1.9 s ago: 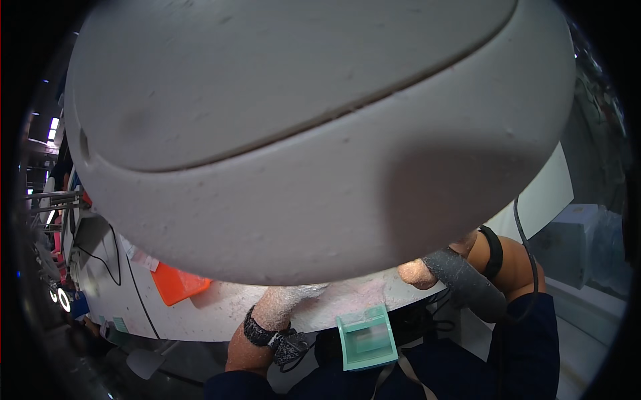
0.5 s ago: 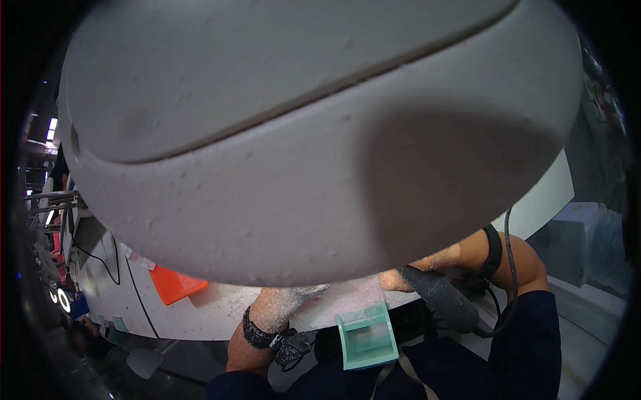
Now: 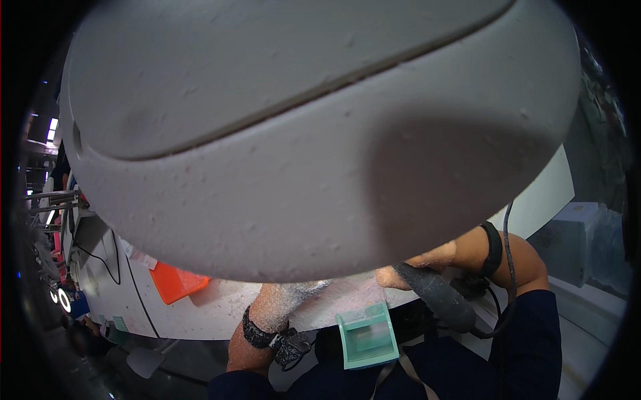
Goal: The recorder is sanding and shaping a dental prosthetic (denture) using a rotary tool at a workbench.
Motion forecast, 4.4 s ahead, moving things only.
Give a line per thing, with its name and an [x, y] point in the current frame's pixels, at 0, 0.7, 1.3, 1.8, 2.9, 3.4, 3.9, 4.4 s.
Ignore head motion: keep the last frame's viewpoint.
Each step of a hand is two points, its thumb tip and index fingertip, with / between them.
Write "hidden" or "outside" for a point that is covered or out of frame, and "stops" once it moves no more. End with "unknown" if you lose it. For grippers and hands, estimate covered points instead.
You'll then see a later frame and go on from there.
dark gray corded rotary tool: [427, 287] [431, 282] [436, 283] [449, 269] [450, 267] [466, 257] [450, 264] [424, 284]
right hand: [374, 242]/[383, 231] [380, 237]/[389, 232] [386, 242]/[378, 227] [378, 227]/[381, 211] [383, 218]/[389, 202] [386, 216]/[401, 189] [358, 231]/[363, 212] [371, 242]/[379, 236]

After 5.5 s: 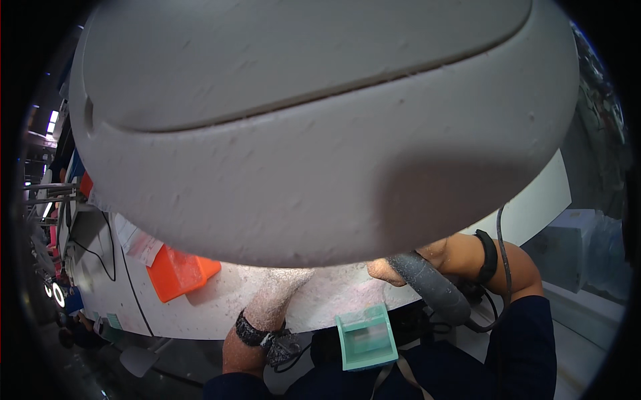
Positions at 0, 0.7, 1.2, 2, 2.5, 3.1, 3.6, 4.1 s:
dark gray corded rotary tool: [425, 280] [441, 266] [420, 278] [458, 254] [454, 255] [456, 249] [472, 235] [446, 265]
left hand: [340, 206]/[338, 186] [330, 212]/[335, 196] [330, 204]/[333, 190] [332, 204]/[335, 196] [325, 199]/[328, 190] [328, 207]/[330, 194] [327, 200]/[323, 178] [334, 200]/[318, 162]
right hand: [376, 234]/[377, 225] [374, 247]/[366, 231] [377, 240]/[378, 224] [383, 234]/[386, 214] [377, 238]/[373, 219] [383, 235]/[380, 209] [388, 193]/[394, 166] [388, 223]/[401, 198]

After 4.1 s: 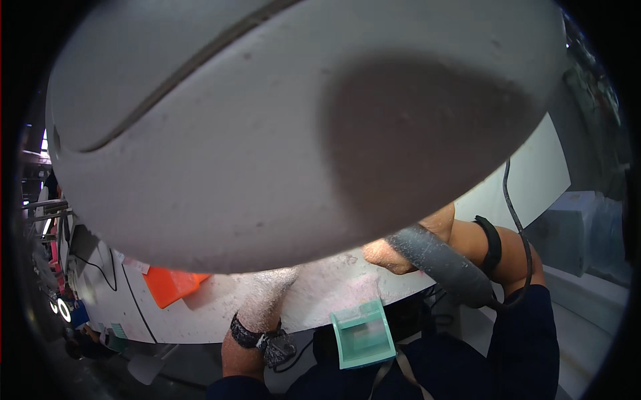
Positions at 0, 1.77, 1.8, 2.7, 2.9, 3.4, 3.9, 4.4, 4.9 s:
dark gray corded rotary tool: [434, 258] [424, 279] [430, 270] [471, 220] [454, 231] [458, 226] [448, 228] [452, 225] [436, 241]
left hand: [312, 197]/[293, 160] [288, 207]/[277, 166] [282, 196]/[266, 163] [344, 233]/[296, 168] [333, 223]/[294, 165] [328, 217]/[304, 164] [325, 220]/[304, 167] [322, 218]/[305, 183] [326, 217]/[309, 186]
right hand: [368, 216]/[377, 189] [364, 225]/[371, 208] [363, 219]/[375, 198] [351, 184]/[361, 139] [363, 196]/[368, 162] [380, 232]/[362, 215] [379, 225]/[364, 202] [384, 235]/[365, 209] [372, 236]/[357, 217]

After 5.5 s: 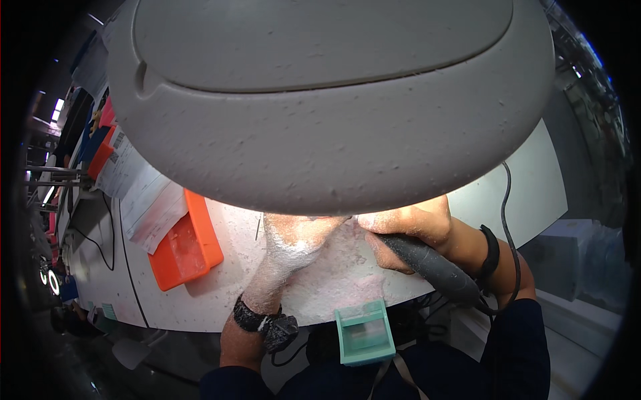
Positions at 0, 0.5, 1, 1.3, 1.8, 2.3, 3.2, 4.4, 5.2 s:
dark gray corded rotary tool: [426, 262] [446, 231] [434, 219] [438, 199] [449, 175] [461, 196] [405, 265] [418, 273] [397, 290]
pink denture on white cast: hidden [322, 213] [327, 201] [342, 192] [375, 210] [337, 201] [320, 201] [314, 221] [313, 225]
left hand: [344, 209]/[331, 175] [340, 195]/[330, 187] [340, 194]/[328, 166] [351, 206]/[325, 154] [391, 240]/[355, 194] [337, 203]/[345, 171] [283, 181]/[313, 151] [273, 218]/[298, 154] [251, 223]/[293, 158]
right hand: [376, 230]/[372, 220] [396, 239]/[387, 211] [397, 225]/[383, 197] [370, 189]/[377, 150] [387, 184]/[376, 166] [376, 187]/[381, 147] [359, 248]/[350, 214] [371, 251]/[386, 236] [353, 266]/[356, 248]

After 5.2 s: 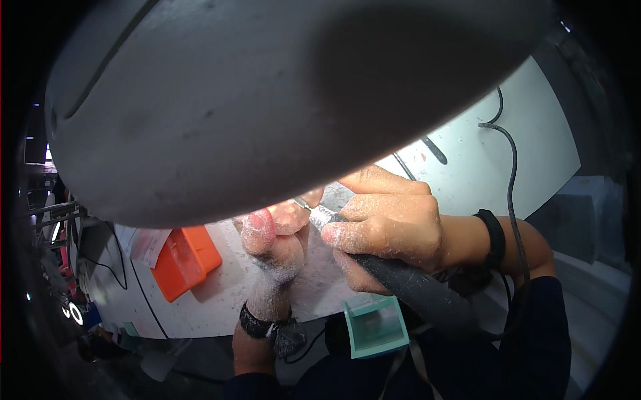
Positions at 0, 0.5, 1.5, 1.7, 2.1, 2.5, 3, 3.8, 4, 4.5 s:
dark gray corded rotary tool: [399, 277] [402, 255] [419, 218] [409, 242] [413, 246] [406, 253] [405, 241] [458, 166] [433, 230] [411, 242]
pink denture on white cast: [288, 214] [292, 190] [298, 194] [295, 196] [296, 198] [298, 195] [298, 197] [327, 192] [322, 193] [309, 196]
left hand: [215, 224]/[259, 144] [245, 188]/[276, 146] [270, 169]/[285, 149] [252, 170]/[284, 152] [228, 172]/[289, 133] [233, 164]/[296, 138] [244, 160]/[306, 141] [345, 196]/[306, 138] [335, 184]/[319, 172] [329, 183]/[330, 176]
right hand: [346, 254]/[344, 233] [340, 234]/[338, 207] [352, 218]/[342, 198] [355, 214]/[347, 194] [354, 229]/[346, 212] [351, 234]/[342, 221] [345, 222]/[341, 199] [352, 149]/[369, 106] [371, 197]/[372, 176] [354, 218]/[352, 205]

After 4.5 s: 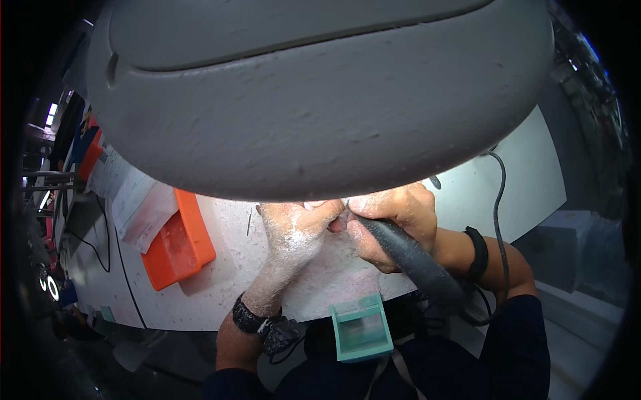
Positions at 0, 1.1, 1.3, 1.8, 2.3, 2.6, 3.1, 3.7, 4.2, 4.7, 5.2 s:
dark gray corded rotary tool: [406, 254] [414, 247] [405, 256] [430, 225] [447, 213] [439, 227] [443, 223] [429, 233] [442, 217] stops
left hand: [334, 194]/[336, 187] [332, 191]/[322, 177] [327, 187]/[306, 176] [341, 191]/[322, 171] [346, 205]/[322, 161] [338, 196]/[310, 161] [334, 195]/[316, 164] [325, 190]/[316, 166] [330, 196]/[315, 170] [339, 199]/[319, 159] [338, 201]/[324, 170]
right hand: [356, 228]/[358, 215] [354, 220]/[359, 204] [355, 230]/[353, 213] [371, 222]/[367, 190] [384, 215]/[378, 188] [384, 226]/[380, 202] [380, 221]/[379, 198] [376, 218]/[378, 201] [383, 218]/[375, 195] [387, 223]/[374, 193] [387, 221]/[380, 197]

